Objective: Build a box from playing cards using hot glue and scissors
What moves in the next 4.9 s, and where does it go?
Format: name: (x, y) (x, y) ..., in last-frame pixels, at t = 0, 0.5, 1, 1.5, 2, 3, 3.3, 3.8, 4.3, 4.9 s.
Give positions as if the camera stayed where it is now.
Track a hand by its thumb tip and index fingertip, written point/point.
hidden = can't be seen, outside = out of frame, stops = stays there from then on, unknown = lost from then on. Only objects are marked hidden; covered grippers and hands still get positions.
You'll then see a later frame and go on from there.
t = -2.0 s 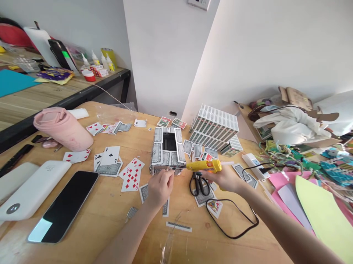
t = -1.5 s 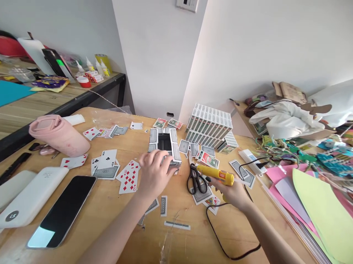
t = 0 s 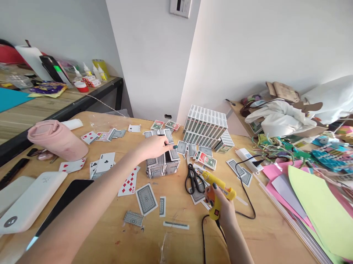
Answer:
yellow hot glue gun: (218, 188) (228, 194) (224, 183) (209, 177) (203, 175) (189, 161) (186, 157) (184, 156) (184, 155) (182, 153)
playing-card box with top opening: (163, 156) (159, 156) (146, 165) (149, 165) (148, 163) (146, 164) (146, 163) (145, 161) stops
left hand: (174, 145)/(167, 149) (153, 172)/(154, 162) (162, 149)/(160, 162) (158, 153)/(152, 160) (169, 164)/(165, 167) (160, 155)/(154, 162) (160, 151)/(153, 161) (156, 151)/(155, 154) (158, 153)/(159, 151) (157, 154)/(158, 147)
right hand: (214, 186)/(210, 192) (225, 194)/(221, 199) (219, 183)/(215, 186) (204, 179)/(200, 182) (196, 177)/(193, 180) (183, 163)/(181, 167) (180, 158)/(179, 163) (180, 154)/(176, 157) (178, 153)/(177, 156) (175, 158)/(175, 157)

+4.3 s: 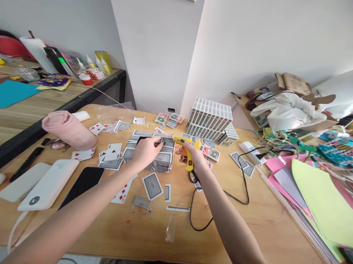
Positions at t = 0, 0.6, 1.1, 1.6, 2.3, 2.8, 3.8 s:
yellow hot glue gun: (188, 145) (186, 143) (182, 142) (177, 147) (175, 145) (176, 144) (189, 143)
right hand: (182, 143)/(181, 147) (180, 148)/(179, 147) (175, 149)/(175, 149) (182, 150)/(182, 149) (180, 146)/(182, 143) (182, 147)/(184, 144) (196, 144)/(197, 144)

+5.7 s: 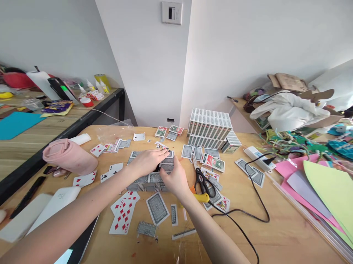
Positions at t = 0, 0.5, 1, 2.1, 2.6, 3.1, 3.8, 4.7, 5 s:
yellow hot glue gun: (196, 196) (196, 196) (196, 196) (196, 196) (183, 193) (197, 181) (216, 182) (201, 172) (174, 169)
playing-card box with top opening: (150, 170) (148, 172) (148, 173) (145, 172) (147, 170) (152, 169) (159, 167) (172, 171) (170, 174)
left hand: (159, 160)/(169, 155) (166, 156)/(168, 154) (165, 159)/(169, 155) (156, 152)/(160, 149) (145, 150)/(151, 145) unknown
right hand: (163, 169)/(167, 158) (164, 169)/(166, 160) (166, 168)/(167, 165) (185, 168)/(186, 158) (197, 203)/(184, 189) (201, 191)/(197, 182) (212, 191)/(209, 187) (198, 178)/(195, 178) (176, 176)/(179, 180)

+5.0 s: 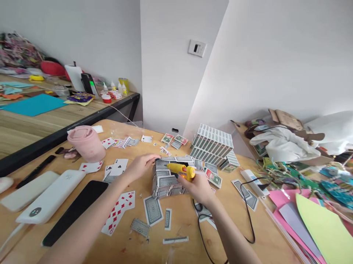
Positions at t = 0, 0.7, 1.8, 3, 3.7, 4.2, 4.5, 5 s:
yellow hot glue gun: (181, 170) (169, 165) (173, 165) (202, 188) (180, 218) stops
right hand: (181, 177)/(183, 182) (169, 170)/(174, 173) (173, 170)/(178, 173) (198, 198)/(196, 194) (187, 193)/(180, 188) (173, 170)/(173, 174) (172, 169)/(172, 174) (173, 171)/(168, 175)

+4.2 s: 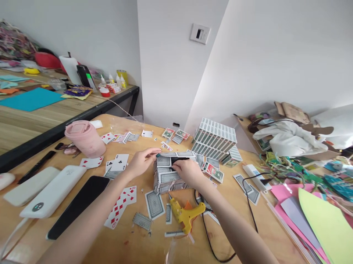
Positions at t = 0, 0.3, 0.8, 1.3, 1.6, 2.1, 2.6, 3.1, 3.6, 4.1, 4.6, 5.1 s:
left hand: (157, 156)/(161, 152) (157, 156)/(161, 153) (157, 160)/(161, 153) (161, 155)/(166, 150) (162, 156)/(169, 150) (162, 157)/(169, 153) (163, 156)/(168, 153) (166, 154)/(166, 152) (166, 155)/(167, 152) (166, 154)/(167, 152) (167, 156)/(168, 152) (169, 156)/(170, 151)
right hand: (174, 166)/(174, 170) (173, 165)/(173, 170) (174, 167)/(169, 170) (170, 166)/(170, 164) (171, 165)/(170, 167) (172, 163)/(170, 170) (175, 162)/(170, 166) (170, 161)/(168, 166) (174, 165)/(173, 170) (173, 160)/(177, 155) (172, 159)/(177, 153) (172, 160)/(174, 156)

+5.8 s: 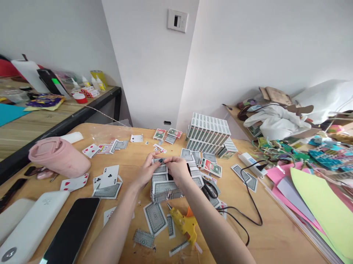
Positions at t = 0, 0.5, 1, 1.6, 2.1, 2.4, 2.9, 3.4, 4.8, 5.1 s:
yellow hot glue gun: (184, 222) (184, 222) (184, 222) (184, 222) (184, 222) (184, 222) (184, 222) (184, 222) (186, 218) (229, 191)
playing-card box with top opening: (176, 179) (177, 179) (174, 174) (173, 175) (176, 174) (171, 170) (172, 169) (170, 169) (169, 165) (167, 166)
left hand: (162, 160)/(160, 153) (162, 161)/(159, 153) (157, 159)/(155, 152) (159, 158)/(159, 154) (159, 163)/(161, 156) (155, 166)/(153, 157) (173, 167)/(171, 173) (178, 168)/(169, 176) (174, 165)/(175, 167) (171, 165)/(174, 168)
right hand: (166, 165)/(165, 162) (166, 165)/(163, 164) (162, 162)/(159, 161) (170, 166)/(164, 165) (192, 178)/(193, 168) (188, 170)/(188, 159) (175, 187)/(180, 169) (176, 187)/(179, 168) (197, 223)/(189, 211) (223, 202)/(220, 190)

